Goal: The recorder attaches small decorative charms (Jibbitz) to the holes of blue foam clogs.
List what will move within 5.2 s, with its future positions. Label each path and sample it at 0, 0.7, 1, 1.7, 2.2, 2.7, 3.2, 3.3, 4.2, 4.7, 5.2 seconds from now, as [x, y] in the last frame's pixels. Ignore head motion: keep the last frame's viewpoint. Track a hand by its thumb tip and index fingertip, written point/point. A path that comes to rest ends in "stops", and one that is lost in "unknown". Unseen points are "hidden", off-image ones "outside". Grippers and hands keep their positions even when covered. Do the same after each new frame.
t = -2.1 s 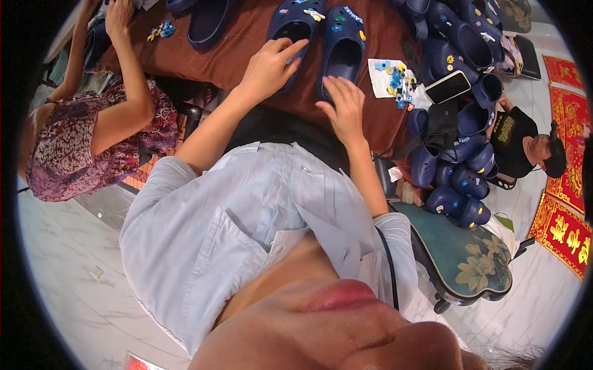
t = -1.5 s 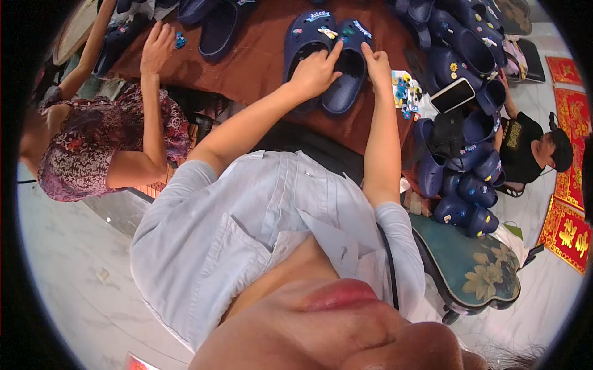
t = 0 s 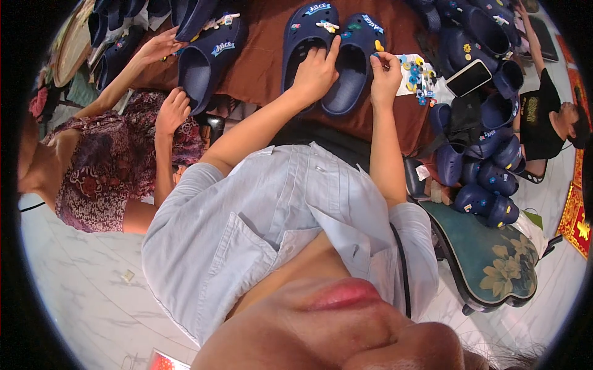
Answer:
navy foam clog (right shoe): [352, 65] [351, 62] [351, 62] [350, 64] [341, 68] [345, 72] [342, 67] [343, 67] [347, 71] [347, 72] [350, 83]
blue and white Alice lettering charm: [372, 23] [372, 23] [372, 23] [372, 23] [372, 23] [372, 23] [372, 23] [372, 23] [368, 26] [382, 37] [394, 49]
left hand: [333, 71]/[339, 37] [329, 66]/[338, 46] [135, 306]/[87, 327] [324, 72]/[332, 53] [345, 49]/[347, 36] [349, 50]/[351, 39] [341, 47]/[348, 36] unknown
right hand: [371, 58]/[376, 55] [403, 70]/[409, 67] [394, 55]/[398, 55] [365, 37]/[374, 40] [365, 33]/[374, 43] [369, 35]/[379, 47] [402, 53]/[411, 56] [390, 39]/[398, 37] [363, 27]/[372, 25] [380, 36]/[384, 29] [349, 32]/[349, 30]

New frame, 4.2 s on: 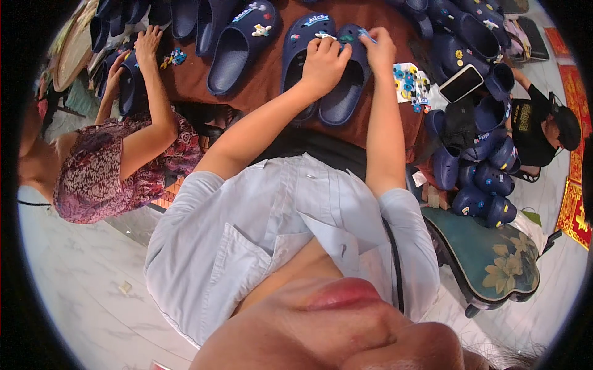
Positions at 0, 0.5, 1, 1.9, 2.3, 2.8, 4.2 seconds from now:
navy foam clog (left shoe): [302, 57] [302, 57] [302, 57] [307, 68] stops
blue and white Alice lettering charm: [368, 35] [377, 46] [386, 59] stops
left hand: [340, 57]/[347, 47] [343, 58]/[351, 47] [346, 63]/[353, 51] [355, 49]/[342, 34] [344, 49]/[336, 43] [348, 48]/[341, 36] [329, 21]/[303, 12]
right hand: [362, 38]/[371, 36] [379, 46]/[382, 39] [349, 41]/[349, 40] [366, 71]/[383, 58] [344, 75]/[363, 55] [351, 75]/[366, 56] [354, 77]/[363, 56]

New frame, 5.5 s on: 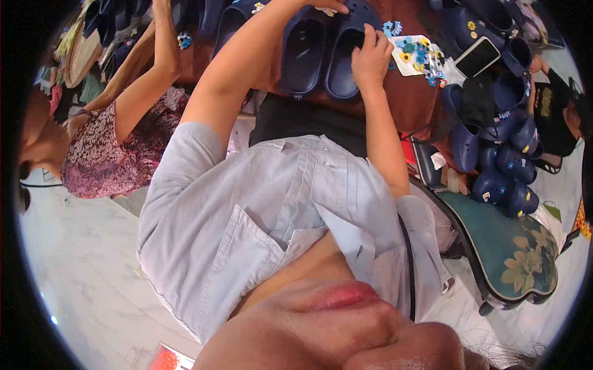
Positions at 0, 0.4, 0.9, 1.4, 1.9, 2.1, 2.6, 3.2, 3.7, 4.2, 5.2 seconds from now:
navy foam clog (left shoe): [305, 44] [305, 35] [305, 35] [305, 35] [305, 35] [305, 35] [305, 35] [305, 35] [305, 35] [305, 35] [306, 23]
navy foam clog (right shoe): [350, 48] [346, 48] [344, 54] [353, 46] [353, 46] [353, 46] [355, 35] [357, 40] [348, 32] stops
white cartoon bunny charm: [326, 10] hidden hidden hidden hidden hidden [265, 4] hidden hidden hidden [395, 48]
left hand: [349, 13]/[335, 2] [333, 11]/[319, 4] [390, 10]/[381, 8] [306, 4]/outside [294, 9]/[291, 8] [293, 11]/[290, 10] [293, 9]/[291, 8] [340, 8]/[338, 2] [363, 70]/[366, 61] [316, 63]/[323, 47] [339, 56]/[349, 45]
right hand: [359, 48]/[366, 26] [357, 48]/[365, 27] [355, 46]/[368, 27] [390, 65]/[391, 54] [418, 71]/[420, 67] [404, 67]/[407, 63] [339, 47]/[344, 38] [349, 46]/[361, 33] [370, 70]/[375, 65] [416, 45]/[421, 36] [396, 57]/[398, 49]

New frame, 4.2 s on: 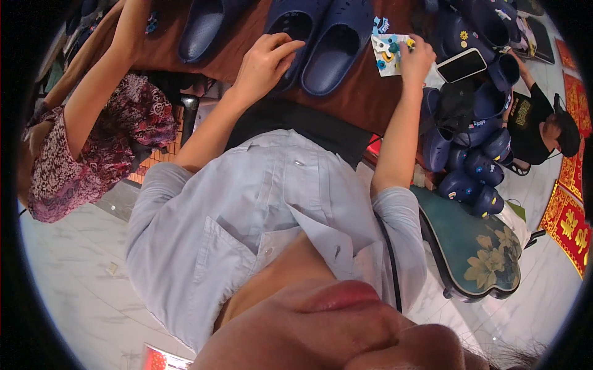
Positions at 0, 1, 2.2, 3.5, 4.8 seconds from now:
navy foam clog (right shoe): [337, 44] [337, 44] [330, 34] [339, 38] [320, 38]
white cartoon bunny charm: hidden [379, 44] [363, 3] stops
left hand: [294, 58]/[305, 43] [318, 50]/[331, 39] [320, 51]/[334, 39] [319, 51]/[332, 39] [323, 53]/[335, 41]
right hand: [401, 44]/[408, 36] [378, 55]/[382, 46] [365, 9]/[371, 6] [393, 33]/[393, 22] outside

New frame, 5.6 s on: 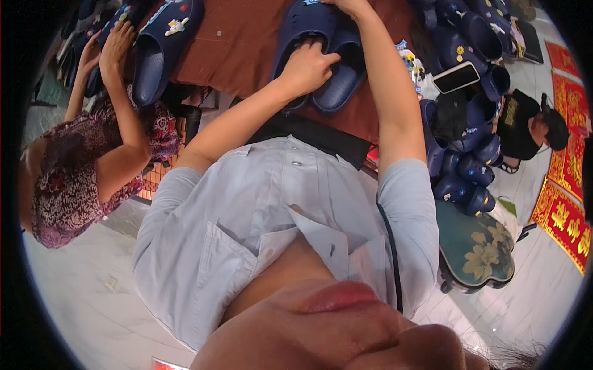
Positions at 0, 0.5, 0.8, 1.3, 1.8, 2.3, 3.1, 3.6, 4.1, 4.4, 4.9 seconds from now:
small yellow charm: hidden hidden hidden [404, 81] [376, 42] stops
small blue flower charm: hidden hidden hidden hidden hidden hidden hidden hidden hidden [381, 75] [372, 54]
right hand: [321, 2]/outside [415, 63]/[420, 58] [413, 82]/[418, 77] [400, 77]/[407, 73] [376, 42]/[378, 42] [378, 53]/[377, 46] [378, 56]/[374, 46] [406, 84]/[409, 76] [405, 96]/[410, 91] [385, 76]/[392, 71] [369, 60]/[371, 56]

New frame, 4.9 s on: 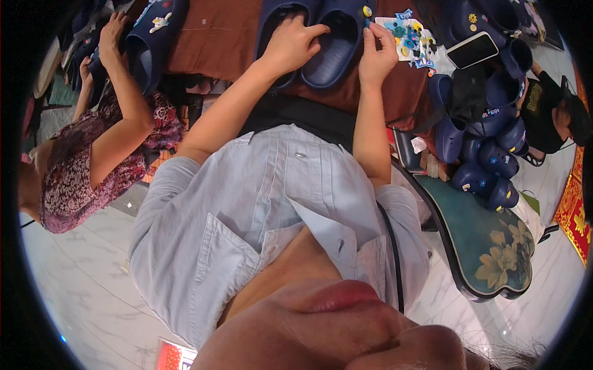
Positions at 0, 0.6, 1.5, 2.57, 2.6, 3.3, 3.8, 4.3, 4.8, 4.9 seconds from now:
green flower charm: hidden hidden hidden hidden hidden [385, 45] outside outside hidden hidden
right hand: [366, 30]/[369, 26] [365, 44]/[362, 27] [384, 44]/[385, 33] [361, 34]/[358, 16] [362, 34]/[360, 16] [376, 47]/[387, 42] outside outside outside outside

